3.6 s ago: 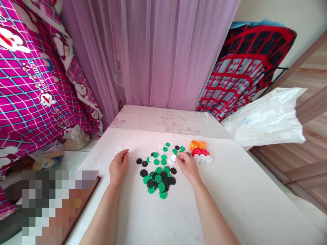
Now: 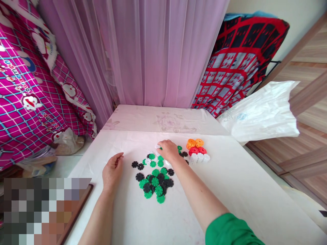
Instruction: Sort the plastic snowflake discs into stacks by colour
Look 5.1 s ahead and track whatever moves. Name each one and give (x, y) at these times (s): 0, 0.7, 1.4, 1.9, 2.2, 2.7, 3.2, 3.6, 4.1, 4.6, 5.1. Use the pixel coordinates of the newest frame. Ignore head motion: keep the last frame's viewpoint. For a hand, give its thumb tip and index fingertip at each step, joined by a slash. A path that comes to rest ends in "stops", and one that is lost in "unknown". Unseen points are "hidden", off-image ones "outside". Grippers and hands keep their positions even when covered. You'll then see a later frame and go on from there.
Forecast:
white snowflake disc: (158, 146) (168, 160) (169, 161) (169, 161) hidden hidden hidden hidden hidden hidden hidden
right hand: (159, 149)/(159, 147) (171, 159)/(170, 150) (179, 164)/(175, 167) (177, 164)/(172, 167) (163, 158)/(158, 157) (157, 175)/(152, 174) (156, 161)/(156, 159) (160, 157)/(160, 154) (172, 161)/(171, 159) (165, 156)/(164, 153) (158, 155)/(159, 152)

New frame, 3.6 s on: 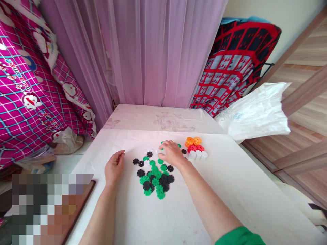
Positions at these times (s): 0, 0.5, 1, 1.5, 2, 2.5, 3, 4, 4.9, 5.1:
white snowflake disc: (156, 151) (156, 151) (156, 151) (157, 150) (167, 147) (169, 155) hidden hidden hidden hidden
white snowflake disc: (152, 150) (152, 150) (152, 150) (152, 150) (152, 150) (152, 150) (154, 149) (168, 158) hidden hidden
right hand: (160, 155)/(160, 151) (171, 159)/(170, 156) (165, 153)/(163, 151) (157, 153)/(159, 150) (165, 151)/(165, 144) (170, 159)/(168, 150) (156, 153)/(152, 149) (173, 158)/(170, 150) (152, 163)/(152, 160) (146, 166)/(149, 162)

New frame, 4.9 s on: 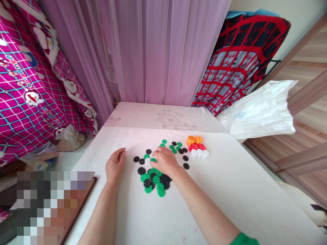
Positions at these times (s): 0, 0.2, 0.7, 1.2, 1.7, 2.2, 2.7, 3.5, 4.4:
white snowflake disc: (147, 161) (147, 161) (168, 153) (170, 155) (169, 156) hidden hidden hidden hidden
stack of white snowflake discs: (168, 158) (168, 158) (168, 158) (168, 158) (168, 158) (169, 157) (169, 155) (207, 162) (207, 161)
right hand: (152, 161)/(153, 158) (147, 164)/(150, 160) (166, 155)/(167, 151) (171, 157)/(171, 153) (177, 161)/(173, 161) (170, 161)/(172, 149) (169, 158)/(171, 147) (206, 164)/(211, 154) (207, 166)/(207, 158)

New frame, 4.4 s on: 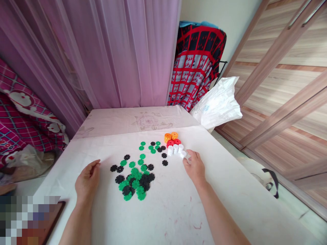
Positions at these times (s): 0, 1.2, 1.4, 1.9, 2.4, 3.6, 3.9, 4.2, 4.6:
pile of green and black discs: (135, 181) (135, 181) (135, 181) (136, 179) (140, 168) (140, 167) (140, 168) (138, 164) (139, 163)
left hand: (96, 165)/(99, 162) (97, 164)/(99, 162) (98, 165)/(100, 162) (131, 189)/(122, 166) (137, 171)/(127, 157) (133, 162)/(128, 152) (140, 179)/(133, 160) (133, 173)/(129, 161) (138, 176)/(139, 166)
right hand: (184, 159)/(184, 152) (170, 162)/(167, 160) (164, 163)/(163, 159) (148, 152)/(148, 145) (147, 147)/(145, 142) (145, 159)/(141, 152) (146, 182)/(147, 165) (148, 167)/(145, 160) (153, 174)/(150, 169)

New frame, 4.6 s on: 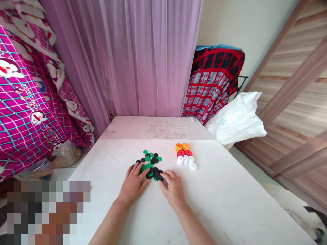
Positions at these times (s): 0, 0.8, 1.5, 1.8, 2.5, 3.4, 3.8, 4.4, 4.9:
black snowflake disc: hidden hidden hidden hidden (162, 180) (162, 180) (164, 174) (165, 164) (165, 164)
left hand: (148, 179)/(150, 170) (146, 178)/(149, 171) (146, 177)/(148, 171) (146, 178)/(148, 171) (146, 176)/(148, 171) (129, 165)/(131, 160) stops
right hand: (162, 180)/(160, 175) (158, 180)/(156, 174) (158, 181)/(156, 175) (159, 180)/(156, 175) (164, 171)/(165, 167) (164, 183)/(163, 176) (165, 175)/(164, 171) (165, 167)/(165, 164) (165, 166)/(165, 164)

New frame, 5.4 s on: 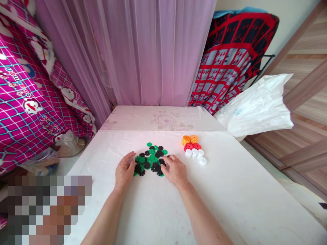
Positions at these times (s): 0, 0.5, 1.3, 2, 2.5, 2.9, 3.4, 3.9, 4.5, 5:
black snowflake disc: (161, 161) (161, 161) (164, 165) (165, 168) (171, 159) (171, 158) (170, 159) (170, 158) (170, 158) hidden
black snowflake disc: hidden hidden hidden hidden (167, 168) (167, 168) (167, 168) (167, 168) (167, 168) (170, 157)
right hand: (163, 165)/(161, 159) (162, 164)/(161, 159) (162, 166)/(163, 164) (165, 170)/(165, 168) (171, 162)/(171, 158) (170, 162)/(169, 155) (170, 161)/(168, 157) (171, 161)/(168, 156) (168, 171)/(167, 167) (171, 158)/(172, 157)

